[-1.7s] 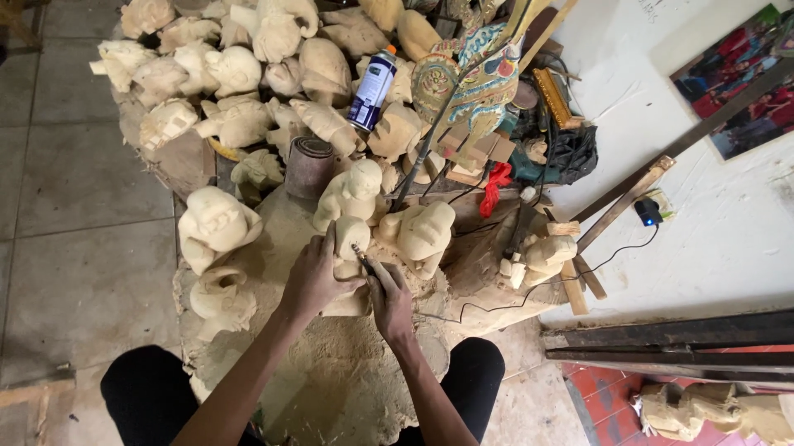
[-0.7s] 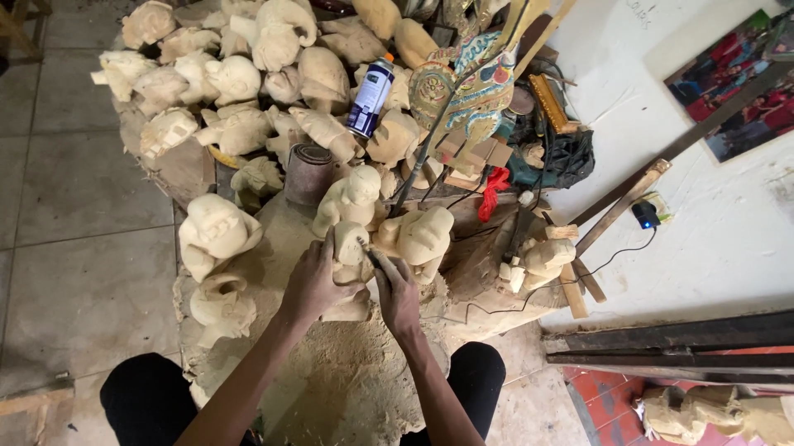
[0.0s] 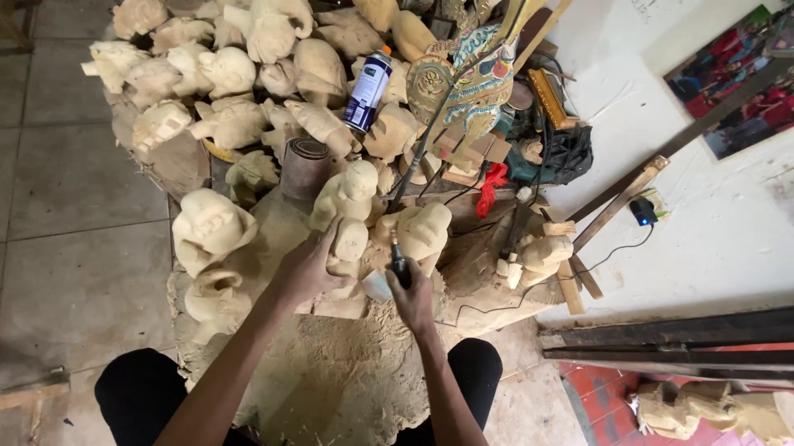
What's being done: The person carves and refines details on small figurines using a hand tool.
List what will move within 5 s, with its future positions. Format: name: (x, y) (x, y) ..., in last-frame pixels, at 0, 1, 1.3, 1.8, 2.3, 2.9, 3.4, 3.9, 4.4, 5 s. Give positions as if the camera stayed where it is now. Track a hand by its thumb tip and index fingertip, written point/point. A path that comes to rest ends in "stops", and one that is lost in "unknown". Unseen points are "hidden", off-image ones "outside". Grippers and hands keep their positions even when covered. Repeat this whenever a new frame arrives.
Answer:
black corded rotary carving tool: (399, 264) (397, 251) (388, 254) (372, 260) (368, 259) (365, 258) (359, 261) (366, 260) (372, 263) (365, 264)
left hand: (353, 281)/(339, 217) (355, 285)/(336, 217) (353, 278)/(326, 216) (353, 276)/(321, 216) (351, 276)/(324, 217) (346, 277)/(328, 217) stops
right hand: (384, 274)/(390, 258) (390, 288)/(407, 242) (387, 288)/(401, 241) (365, 278)/(372, 243) (362, 277)/(367, 245) (359, 277)/(364, 243) (356, 280)/(359, 244) (361, 278)/(367, 246) (365, 281)/(375, 251) (357, 282)/(366, 251)

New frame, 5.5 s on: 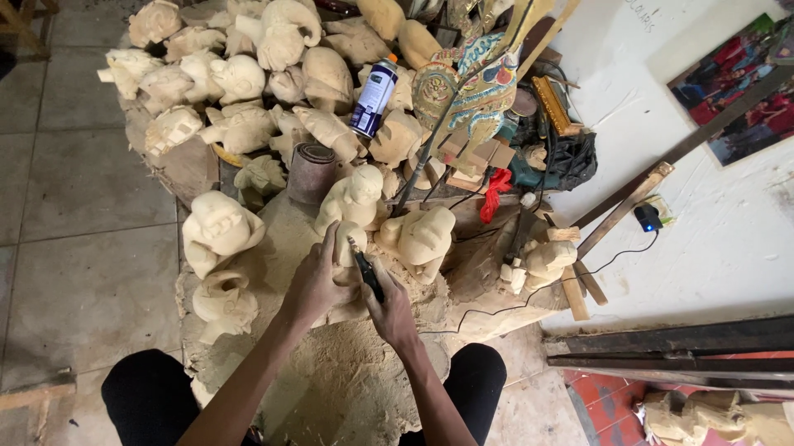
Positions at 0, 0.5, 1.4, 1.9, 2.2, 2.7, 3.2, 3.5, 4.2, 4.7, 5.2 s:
right hand: (360, 288)/(366, 258) (362, 279)/(371, 250) (364, 283)/(374, 258) (364, 283)/(373, 256) (366, 280)/(375, 253) (368, 281)/(371, 256) (370, 282)/(376, 256) (367, 286)/(372, 258) (377, 285)/(388, 261) (369, 282)/(382, 257) (363, 283)/(366, 257)

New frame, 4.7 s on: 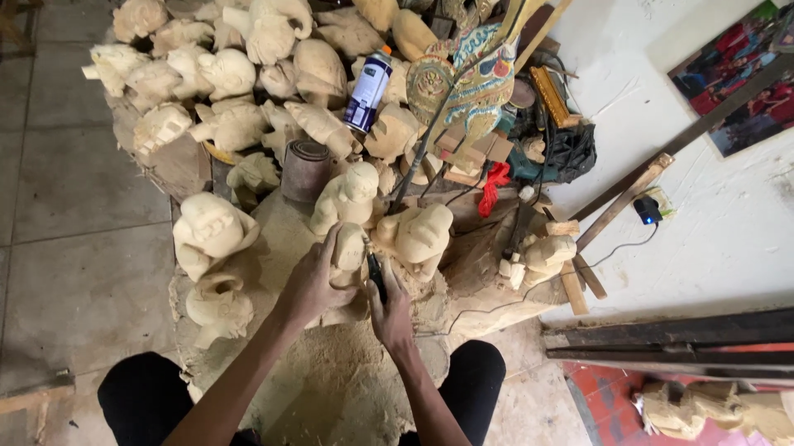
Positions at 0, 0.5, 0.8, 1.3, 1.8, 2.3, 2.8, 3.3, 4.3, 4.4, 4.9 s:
right hand: (366, 281)/(378, 255) (360, 282)/(362, 255) (362, 280)/(363, 254) (363, 282)/(360, 267) (364, 282)/(362, 263) (363, 285)/(361, 264) (366, 286)/(364, 269) (364, 289)/(363, 270) (363, 285)/(359, 264) (361, 283)/(360, 263) (379, 281)/(380, 261)

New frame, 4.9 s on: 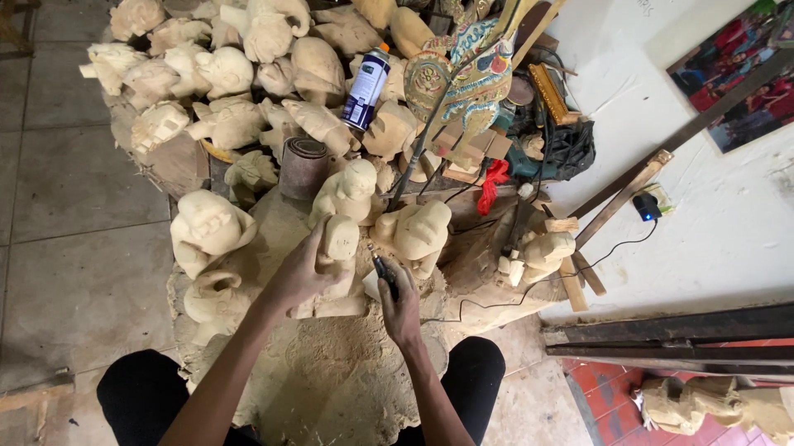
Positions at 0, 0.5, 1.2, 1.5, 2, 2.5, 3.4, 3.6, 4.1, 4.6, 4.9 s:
black corded rotary carving tool: (382, 269) (379, 265) (371, 253) (366, 259) (369, 257) (365, 266) (366, 266) (368, 270) (365, 264) stops
left hand: (349, 278)/(327, 217) (343, 262)/(339, 212) (351, 264)/(343, 215) (353, 267)/(346, 215) (354, 268)/(349, 217) (354, 278)/(346, 214) (354, 281)/(346, 212) (354, 282)/(346, 211) (351, 280)/(342, 212) stops
right hand: (378, 279)/(378, 260) (376, 269)/(375, 253) (369, 258)/(368, 251) (362, 263)/(361, 250) (369, 263)/(367, 252) (361, 269)/(359, 256) (362, 267)/(360, 256) (359, 267)/(357, 258) (363, 266)/(362, 256) (359, 269)/(356, 261) (356, 269)/(354, 260)

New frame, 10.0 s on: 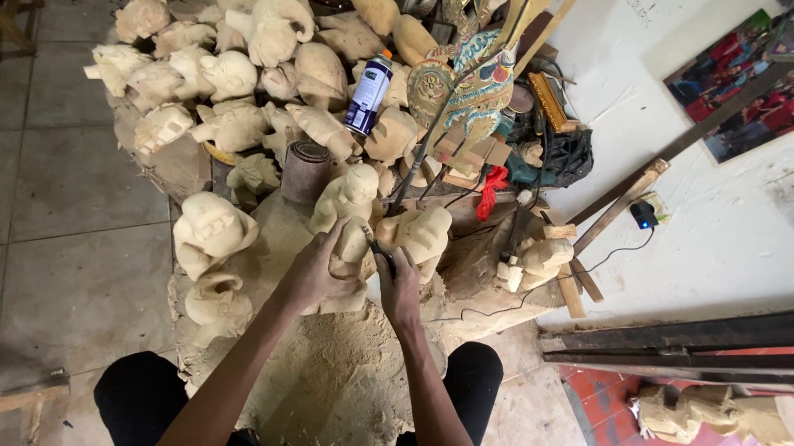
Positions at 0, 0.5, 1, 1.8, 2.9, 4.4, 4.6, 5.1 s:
black corded rotary carving tool: (378, 250) (373, 250) (368, 261) (368, 270) (375, 272) (371, 253) (370, 253) (366, 268)
right hand: (371, 252)/(372, 252) (366, 255)/(367, 248) (363, 266)/(363, 257) (361, 271)/(359, 263) (372, 271)/(371, 262) (371, 259)/(369, 251) (367, 257)/(366, 248) (361, 268)/(360, 258)

